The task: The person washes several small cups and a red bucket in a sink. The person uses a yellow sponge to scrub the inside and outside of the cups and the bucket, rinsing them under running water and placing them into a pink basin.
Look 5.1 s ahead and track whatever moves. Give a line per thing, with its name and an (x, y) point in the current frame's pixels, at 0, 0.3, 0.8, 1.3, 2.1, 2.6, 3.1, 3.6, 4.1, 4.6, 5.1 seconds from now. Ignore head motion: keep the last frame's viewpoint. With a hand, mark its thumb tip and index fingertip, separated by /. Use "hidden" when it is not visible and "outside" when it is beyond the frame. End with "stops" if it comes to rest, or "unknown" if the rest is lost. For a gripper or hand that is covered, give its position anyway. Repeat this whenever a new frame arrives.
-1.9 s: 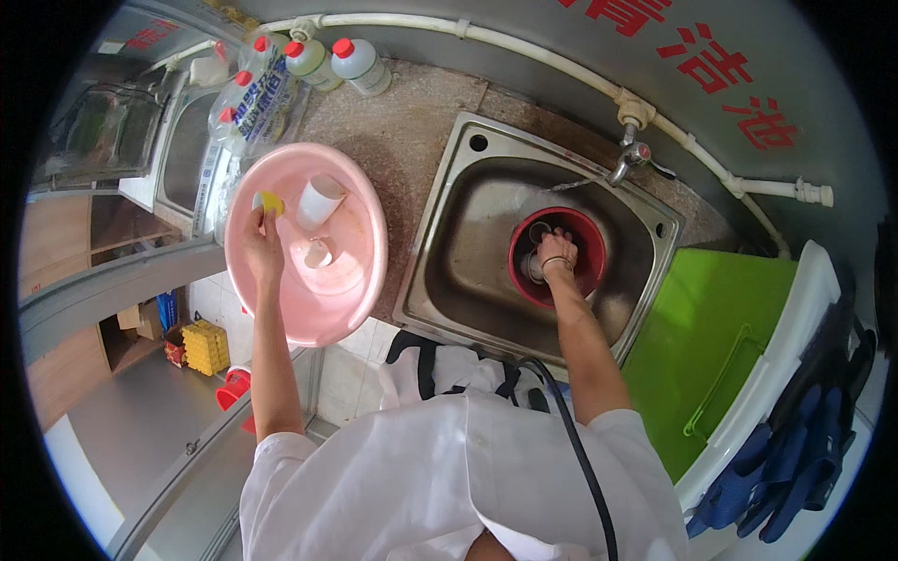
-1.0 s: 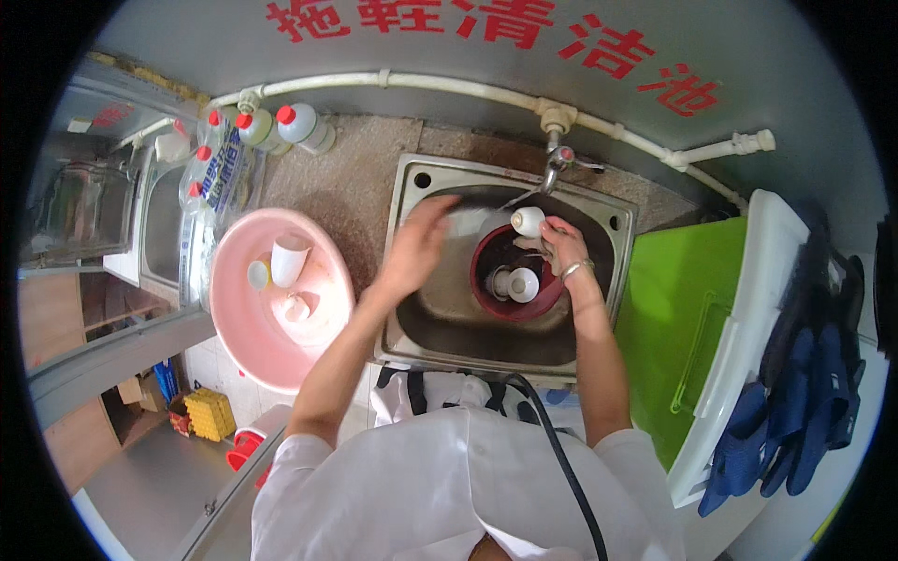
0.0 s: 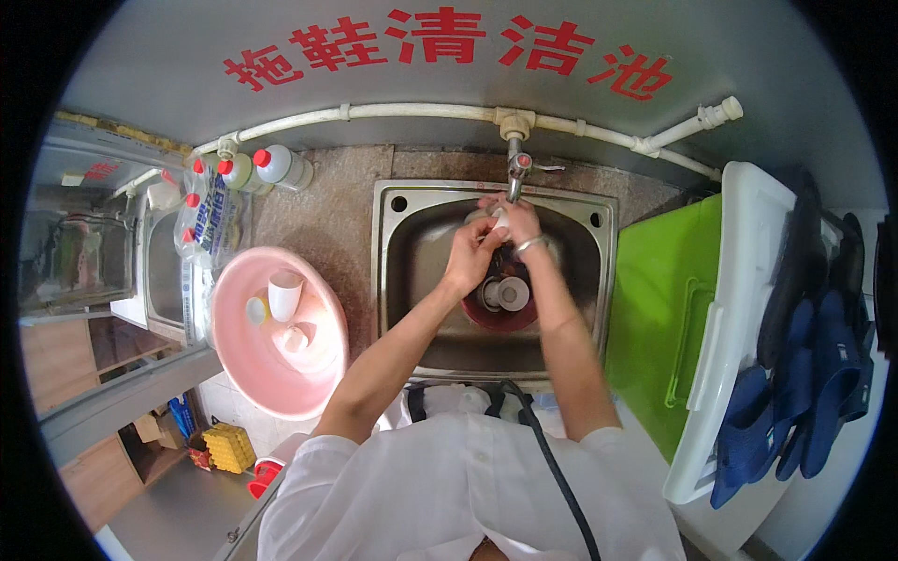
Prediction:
tiny white teacup: (500, 223) (485, 224) (486, 217) (500, 218) (496, 215) (499, 223) (500, 207) (483, 216) (494, 220) (508, 215) (482, 211)
thin gray dishcloth: (516, 231) (510, 232) (499, 235) (506, 245) hidden hidden (524, 247) (519, 246) (514, 245) (508, 243) (504, 238)
left hand: (492, 230)/(495, 226) (487, 227)/(492, 221) (476, 217)/(486, 215) (489, 201)/(498, 202) (489, 195)/(502, 204) (493, 209)/(503, 212) (496, 202)/(502, 203) (484, 195)/(502, 206) (491, 195)/(507, 202) (504, 192)/(517, 197) (476, 198)/(484, 209)
right hand: (493, 201)/(483, 196) (486, 200)/(475, 197) (499, 200)/(488, 198) (500, 209)/(503, 197) (504, 203)/(509, 194) (502, 195)/(489, 198) (513, 206)/(513, 204) (496, 234)/(489, 218) (496, 211)/(506, 193) (512, 214)/(510, 210) (501, 203)/(494, 210)

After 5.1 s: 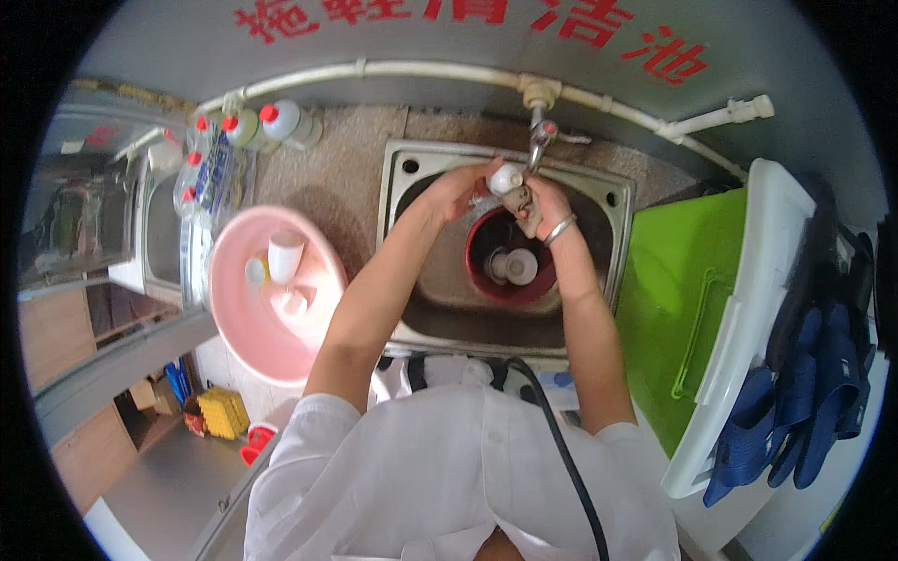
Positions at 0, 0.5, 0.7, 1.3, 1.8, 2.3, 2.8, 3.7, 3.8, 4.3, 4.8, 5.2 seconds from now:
tiny white teacup: (505, 180) (305, 254) (259, 305) (270, 288) (280, 295) stops
beige ceramic teacup: hidden hidden hidden (520, 230) (521, 185) (498, 180) (506, 190) (513, 187) (516, 187) (501, 190) (516, 174) (524, 194)
thin gray dishcloth: (525, 210) (533, 230) (536, 237) (545, 259) (547, 213) (530, 191) (513, 169) (567, 214) (562, 208) (503, 200) (519, 196) (527, 213)
left hand: (501, 166)/(508, 178) (312, 270)/(304, 264) (263, 310)/(258, 308) (273, 280)/(266, 262) (506, 169)/(518, 173) (507, 191)/(511, 185) (500, 190)/(510, 188) (502, 164)/(534, 178) (503, 163)/(535, 176) (502, 163)/(523, 181) (516, 158)/(528, 168) (534, 182)/(540, 190)
right hand: (526, 175)/(518, 181) (500, 236)/(506, 232) (505, 235)/(507, 237) (540, 225)/(531, 227) (556, 177)/(543, 177) (509, 166)/(499, 166) (516, 164)/(498, 169) (569, 183)/(572, 175) (580, 176)/(577, 171) (506, 218)/(500, 189) (519, 213)/(519, 182) (518, 218)/(520, 200)

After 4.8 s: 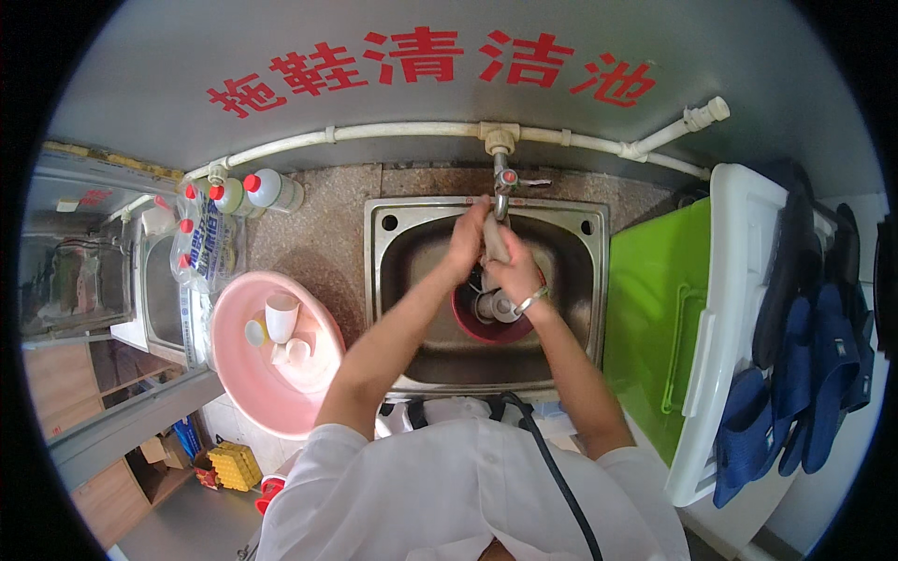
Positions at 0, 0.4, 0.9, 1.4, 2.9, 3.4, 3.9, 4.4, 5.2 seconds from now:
beige ceramic teacup: (490, 219) (501, 237) (502, 229) (490, 232) (257, 360) (286, 374) stops
wide white tea bowl: (507, 307) (507, 307) (507, 307) (507, 307) (507, 295) (509, 241) (496, 228) (482, 223) (491, 227)
thin gray dishcloth: (495, 240) (505, 254) (508, 233) (495, 239) hidden (534, 276) (523, 264) (523, 253) (504, 258)
left hand: (488, 202)/(502, 210) (509, 223)/(516, 230) (491, 207)/(508, 217) (497, 197)/(513, 207) (238, 351)/(249, 347) (272, 363)/(277, 367) (274, 328)/(269, 313) (475, 228)/(481, 224) (482, 247)/(487, 237)
right hand: (497, 255)/(494, 226) (497, 260)/(497, 242) (493, 237)/(498, 225) (491, 249)/(499, 227) (513, 305)/(515, 303) (520, 249)/(516, 238) (510, 242)/(504, 233) (527, 223)/(522, 227) (479, 213)/(477, 205)

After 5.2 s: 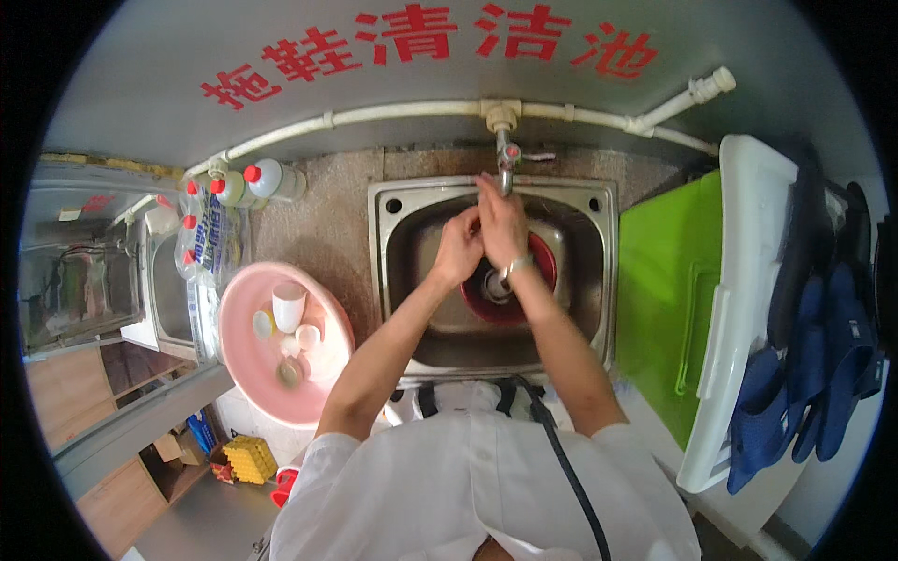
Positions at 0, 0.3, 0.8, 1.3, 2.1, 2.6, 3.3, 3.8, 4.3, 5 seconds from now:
wide white tea bowl: (498, 205) (501, 207) (491, 215) (505, 208) (498, 212) (493, 214) (481, 214) (494, 197) (324, 295) (332, 363)
white vase-shaped cup: (495, 286) (495, 286) (495, 286) (495, 286) (495, 286) (495, 286) (495, 286) (495, 286) (501, 285) (511, 237)
thin gray dishcloth: (513, 238) (506, 240) (511, 258) (500, 228) (505, 221) (507, 223) (508, 227) (509, 229) (522, 243) (540, 263)
left hand: (490, 226)/(494, 216) (492, 214)/(498, 209) (477, 192)/(507, 200) (492, 194)/(506, 206) (498, 189)/(506, 205) (487, 181)/(504, 192) (496, 218)/(494, 208) (477, 198)/(487, 191) (328, 310)/(320, 296) (341, 384)/(337, 375)
right hand: (486, 192)/(484, 184) (524, 196)/(505, 195) (511, 222)/(514, 198) (497, 229)/(496, 218) (512, 212)/(515, 201) (499, 236)/(502, 217) (490, 209)/(493, 186) (517, 208)/(512, 202) (510, 290)/(513, 286) (534, 236)/(525, 232)

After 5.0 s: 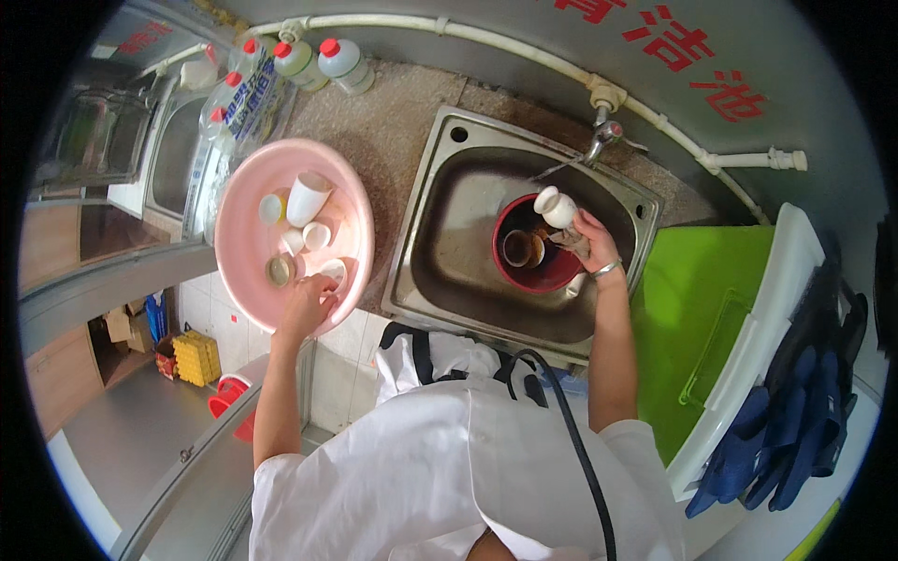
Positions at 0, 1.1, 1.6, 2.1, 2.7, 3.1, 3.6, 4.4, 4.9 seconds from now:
white vase-shaped cup: (556, 208) (556, 188) (559, 187) (562, 186) (561, 175) (568, 203) (576, 173) (568, 178) (543, 177)
thin gray dishcloth: (571, 243) (573, 195) (573, 200) (573, 204) (568, 196) (563, 173) (567, 186) (574, 207) (588, 212)
left hand: (334, 300)/(332, 289) (544, 198)/(543, 196) (541, 183)/(540, 174) (542, 174)/(556, 179) (570, 187)/(564, 160) (572, 186)/(571, 184) (568, 151)/(565, 154) (559, 151)/(564, 162) (537, 161)/(556, 170)
right hand: (576, 216)/(567, 209) (579, 170)/(575, 165) (542, 162)/(553, 145) (580, 174)/(560, 168) (579, 164)/(570, 171) (571, 163)/(556, 158) (569, 189)/(574, 186) (575, 173)/(568, 170) (592, 194)/(599, 180)

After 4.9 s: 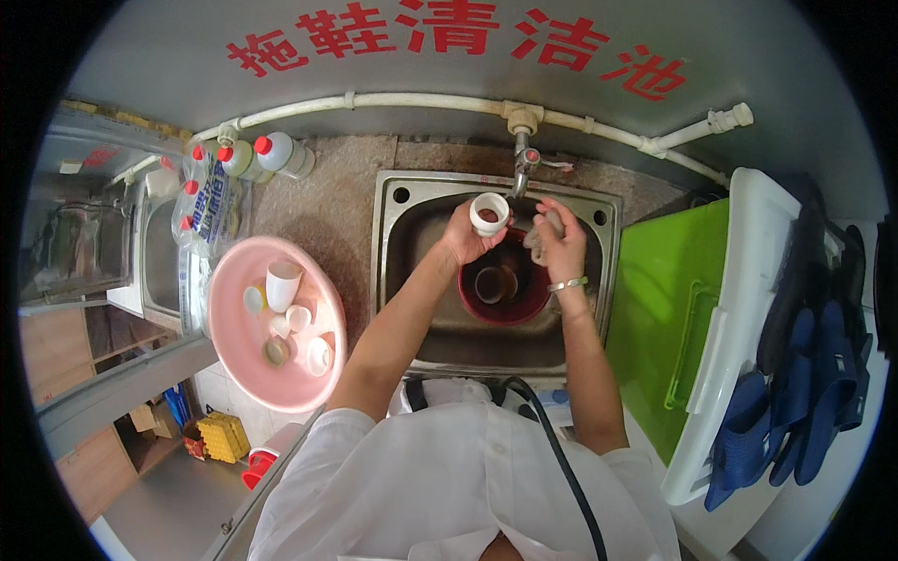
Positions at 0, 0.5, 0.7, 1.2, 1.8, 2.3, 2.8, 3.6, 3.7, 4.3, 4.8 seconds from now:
white vase-shaped cup: (490, 215) (487, 222) (498, 216) (490, 219) (500, 210) (490, 215) (317, 287) (304, 317) stops
pale cup with brown foot ring: (490, 285) (490, 285) (490, 285) (490, 285) (490, 285) (490, 285) (485, 282) (508, 251) (509, 232) (495, 196) hidden
thin gray dishcloth: (540, 237) hidden hidden hidden hidden (520, 248) (527, 261) (538, 279) (537, 265) (533, 214) hidden
left hand: (483, 198)/(503, 202) (481, 196)/(496, 204) (484, 189)/(491, 198) (474, 199)/(490, 205) (478, 186)/(492, 196) (476, 192)/(491, 207) (319, 291)/(320, 281) (321, 330)/(314, 312) (308, 307)/(304, 290) (491, 202)/(495, 196) (483, 230)/(493, 223)
right hand: (540, 219)/(544, 202) (493, 195)/(487, 190) (509, 194)/(495, 190) (504, 196)/(499, 190) (520, 198)/(515, 193) (524, 209)/(510, 207) (485, 290)/(495, 274) (537, 250)/(531, 246) (539, 233)/(531, 229) (541, 187)/(540, 177) (474, 201)/(479, 197)

